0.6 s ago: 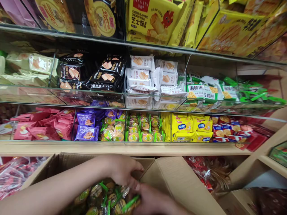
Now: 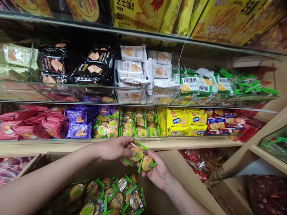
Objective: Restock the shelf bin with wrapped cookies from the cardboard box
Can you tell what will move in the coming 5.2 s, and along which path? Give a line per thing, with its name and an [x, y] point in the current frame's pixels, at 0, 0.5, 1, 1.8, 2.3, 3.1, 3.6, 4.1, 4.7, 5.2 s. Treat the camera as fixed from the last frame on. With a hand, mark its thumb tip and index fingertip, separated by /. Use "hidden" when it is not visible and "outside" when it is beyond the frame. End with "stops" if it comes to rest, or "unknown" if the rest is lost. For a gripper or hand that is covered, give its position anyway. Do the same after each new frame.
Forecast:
green-edged wrapped cookie: [147, 163] [145, 164] [144, 166] [147, 161] [151, 156] [144, 157] [148, 124] [140, 122] stops
green-edged wrapped cookie: [137, 153] [136, 153] [136, 152] [140, 144] [137, 155] [131, 157] [131, 156] [130, 165] [131, 163] [127, 132]
left hand: [140, 155]/[141, 151] [140, 151]/[141, 149] [140, 154]/[138, 143] [141, 146]/[141, 136] [146, 162]/[142, 153] [141, 156]/[136, 157] [133, 161]/[135, 159] [132, 173]/[136, 168] [133, 169]/[137, 164] [130, 136]/[129, 124]
right hand: [148, 150]/[143, 152] [146, 153]/[146, 157] [145, 155]/[144, 157] [152, 149]/[148, 155] [161, 144]/[153, 150] [147, 154]/[146, 151] [147, 127]/[148, 120] [141, 126]/[140, 120] [143, 122]/[141, 120] [145, 119]/[143, 117]

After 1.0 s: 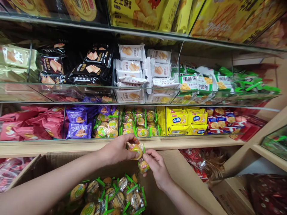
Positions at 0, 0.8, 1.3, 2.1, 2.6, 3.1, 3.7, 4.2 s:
green-edged wrapped cookie: [143, 165] [147, 161] [151, 156] [144, 156] [147, 124] [140, 122] stops
green-edged wrapped cookie: [135, 151] [139, 144] [136, 155] [130, 157] [130, 156] [130, 165] [130, 163] [127, 131]
left hand: [139, 153]/[138, 142] [141, 146]/[140, 135] [145, 162]/[142, 153] [140, 156]/[136, 157] [133, 161]/[135, 159] [131, 173]/[136, 167] [132, 169]/[137, 164] [130, 136]/[129, 124]
right hand: [145, 154]/[144, 156] [151, 149]/[147, 154] [161, 144]/[153, 150] [147, 153]/[146, 151] [147, 127]/[148, 120] [141, 125]/[139, 120] [143, 122]/[141, 120] [144, 118]/[143, 117]

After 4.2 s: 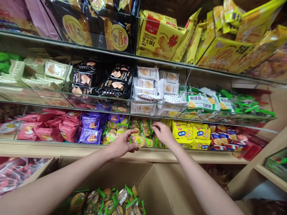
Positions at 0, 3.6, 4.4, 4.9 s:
green-edged wrapped cookie: hidden hidden [158, 187] [156, 161]
green-edged wrapped cookie: hidden hidden [140, 178] [145, 168]
left hand: [141, 144]/[138, 132] [133, 199]/[140, 179] [151, 167]/[154, 165] [160, 186]/[154, 152]
right hand: [153, 128]/[150, 127] outside [154, 180]/[152, 168] [162, 154]/[158, 152]

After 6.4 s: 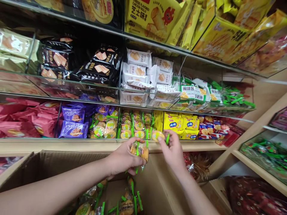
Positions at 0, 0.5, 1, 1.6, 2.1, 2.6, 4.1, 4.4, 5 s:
green-edged wrapped cookie: [158, 136] [146, 118] [146, 121] [149, 121] hidden hidden hidden hidden hidden
green-edged wrapped cookie: [144, 153] [146, 165] [142, 155] [145, 153] [147, 154] [149, 164] [148, 124] [148, 125] hidden
green-edged wrapped cookie: hidden hidden hidden hidden hidden [135, 166] [134, 163] [135, 147] [144, 150]
green-edged wrapped cookie: [135, 150] [138, 162] [134, 152] [132, 148] [132, 149] [131, 152] [129, 152] [127, 146] [130, 146]
left hand: [147, 162]/[144, 143] [148, 178]/[149, 155] [144, 166]/[144, 146] [143, 158]/[142, 146] [143, 151]/[142, 149] [145, 158]/[141, 148] [143, 154]/[140, 145] [138, 140]/[137, 131] [145, 149]/[139, 139]
right hand: [159, 137]/[161, 130] [147, 121]/[147, 120] [143, 121]/[145, 120] [147, 153]/[146, 142] [155, 169]/[152, 164] [150, 167]/[150, 150] [147, 122]/[148, 122] [139, 145]/[138, 134] [153, 159]/[147, 151]

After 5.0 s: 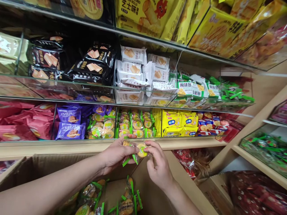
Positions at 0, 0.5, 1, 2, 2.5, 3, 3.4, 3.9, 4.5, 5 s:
green-edged wrapped cookie: [142, 149] [144, 153] [152, 123] [147, 126] [146, 124] [149, 128] hidden hidden hidden hidden
green-edged wrapped cookie: [128, 146] [129, 146] [131, 150] [130, 154] [122, 151] [140, 154] [154, 121] [147, 124] [149, 126] [149, 126]
left hand: [142, 148]/[137, 138] [143, 154]/[139, 143] [144, 156]/[140, 145] [143, 161]/[141, 149] [132, 139]/[139, 147] [144, 162]/[140, 147] [136, 145]/[143, 132] [135, 143]/[137, 129] [127, 144]/[136, 135] [130, 159]/[138, 152]
right hand: [152, 158]/[146, 150] [141, 162]/[147, 147] [157, 124]/[152, 120] [151, 133]/[148, 131] [147, 130]/[144, 129] [139, 163]/[142, 150] [161, 125]/[157, 120] [151, 123]/[149, 124] [122, 212]/[122, 191] outside/[118, 212]

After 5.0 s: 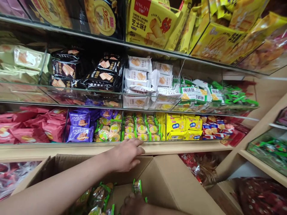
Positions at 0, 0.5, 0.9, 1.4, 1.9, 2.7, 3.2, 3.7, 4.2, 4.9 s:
green-edged wrapped cookie: hidden [130, 194] [158, 169] [156, 149] [152, 153] [149, 156] [152, 149] [150, 144] [149, 145] [149, 146]
green-edged wrapped cookie: hidden hidden [144, 170] [143, 150] [139, 138] [140, 144] [140, 143] [137, 138] stops
left hand: [137, 161]/[145, 155] [147, 162]/[152, 163] [150, 190]/[155, 154] [155, 158]/[152, 149] [151, 148]/[147, 138] [150, 153]/[148, 148] [154, 152]/[149, 143] [149, 146]/[143, 138] [150, 147]/[145, 139] [149, 147]/[145, 138]
right hand: outside [133, 206]/[132, 195] [153, 164]/[152, 159] [162, 141]/[159, 143] [160, 163]/[163, 147] [150, 164]/[156, 154] [160, 153]/[161, 144] [159, 145]/[159, 145] [157, 148]/[156, 147] [156, 148]/[157, 145]

